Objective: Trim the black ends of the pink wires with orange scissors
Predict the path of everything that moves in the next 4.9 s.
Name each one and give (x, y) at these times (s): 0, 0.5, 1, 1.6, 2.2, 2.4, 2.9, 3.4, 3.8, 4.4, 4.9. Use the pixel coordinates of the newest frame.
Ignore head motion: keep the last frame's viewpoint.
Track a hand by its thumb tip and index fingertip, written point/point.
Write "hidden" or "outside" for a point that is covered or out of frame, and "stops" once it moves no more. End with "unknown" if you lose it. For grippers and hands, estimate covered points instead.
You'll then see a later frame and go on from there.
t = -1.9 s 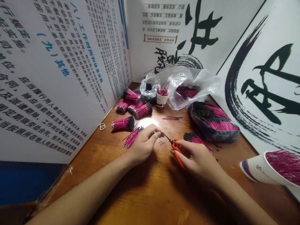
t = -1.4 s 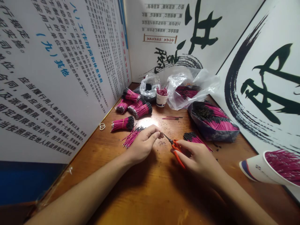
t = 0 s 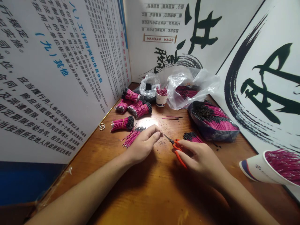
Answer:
left hand: (162, 132)/(161, 139) (162, 133)/(159, 141) (162, 132)/(159, 141) (162, 133)/(159, 141) (162, 132)/(161, 135) (161, 132)/(162, 134) (162, 133)/(161, 135) (163, 134)/(161, 135) (163, 134)/(161, 135) (163, 134)/(161, 135) (150, 131)/(148, 135)
right hand: (177, 151)/(182, 158) (176, 152)/(182, 159) (175, 153)/(182, 159) (176, 153)/(183, 159) (175, 151)/(179, 155) (175, 152)/(178, 156) (174, 152)/(176, 155) (174, 153)/(176, 155) (174, 152)/(175, 156) (173, 150)/(179, 158) (176, 145)/(180, 151)

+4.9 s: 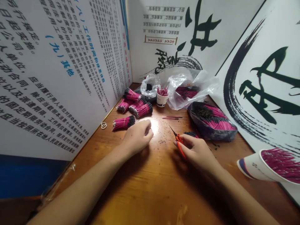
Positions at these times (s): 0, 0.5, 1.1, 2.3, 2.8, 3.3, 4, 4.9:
orange-handled scissors: (178, 139) (186, 135) (180, 136) (178, 138) (187, 141) (186, 138) (184, 137) (180, 135)
left hand: (150, 130)/(149, 133) (161, 136)/(153, 142) (166, 145)/(161, 149) unknown
right hand: (176, 143)/(180, 150) (181, 135)/(180, 138) (177, 140)/(176, 142) (177, 141)/(178, 146) (190, 146)/(194, 147) (189, 144)/(190, 144) (185, 142)/(188, 142) (171, 141)/(175, 141)

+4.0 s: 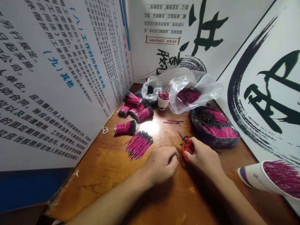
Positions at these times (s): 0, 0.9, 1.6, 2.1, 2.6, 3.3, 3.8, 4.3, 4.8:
orange-handled scissors: (185, 143) (181, 145) (181, 156) stops
pink wire with black end: hidden (172, 144) (168, 140) stops
left hand: (175, 158)/(176, 163) (172, 143)/(173, 146) (170, 142)/(172, 142) (168, 140)/(171, 141) (168, 140)/(170, 142) (168, 140)/(170, 141) (169, 141)/(171, 142) stops
right hand: (185, 148)/(189, 149) (171, 151)/(175, 150) (181, 162)/(181, 157) (181, 164)/(181, 157) (180, 163)/(179, 159) (181, 163)/(180, 157) (180, 163)/(179, 159) stops

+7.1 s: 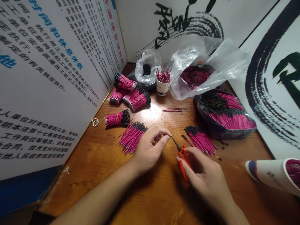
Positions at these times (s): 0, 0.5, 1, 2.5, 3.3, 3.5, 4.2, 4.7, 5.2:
orange-handled scissors: (181, 153) (181, 153) (181, 153) (181, 154) (182, 153) (181, 154) (182, 154) (204, 142) (193, 145)
left hand: (168, 136)/(171, 139) (169, 136)/(172, 139) (168, 135)/(171, 139) (168, 136)/(171, 141) (167, 135)/(171, 141) (168, 136)/(172, 141) (168, 136)/(171, 142) (160, 135)/(159, 139) (143, 128)/(141, 129)
right hand: (180, 159)/(180, 156) (180, 160)/(180, 156) (180, 160)/(179, 156) (180, 160)/(179, 157) (180, 161)/(180, 157) (180, 161)/(180, 157) (180, 160)/(179, 157) (202, 149)/(205, 145) (194, 151)/(194, 144)

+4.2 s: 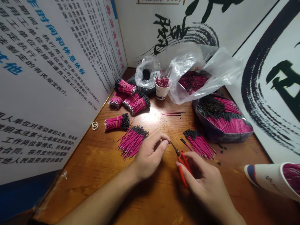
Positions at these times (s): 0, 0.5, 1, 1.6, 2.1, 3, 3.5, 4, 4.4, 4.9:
orange-handled scissors: (181, 158) (203, 146) (193, 149) (196, 149) (180, 163) (178, 161) stops
pink wire with black end: hidden hidden hidden hidden (170, 158) (161, 143) stops
left hand: (167, 140)/(170, 146) (160, 139)/(158, 143) (142, 132)/(141, 132) (160, 150)/(162, 153) (168, 156)/(169, 158) (164, 144)/(166, 146) stops
right hand: (180, 165)/(178, 161) (201, 153)/(204, 149) (193, 155)/(194, 148) (193, 154)/(196, 149) (171, 168)/(175, 163) (175, 168)/(176, 164) (174, 169)/(174, 166) (175, 169)/(175, 166) (175, 169)/(175, 166) (177, 168)/(176, 165)

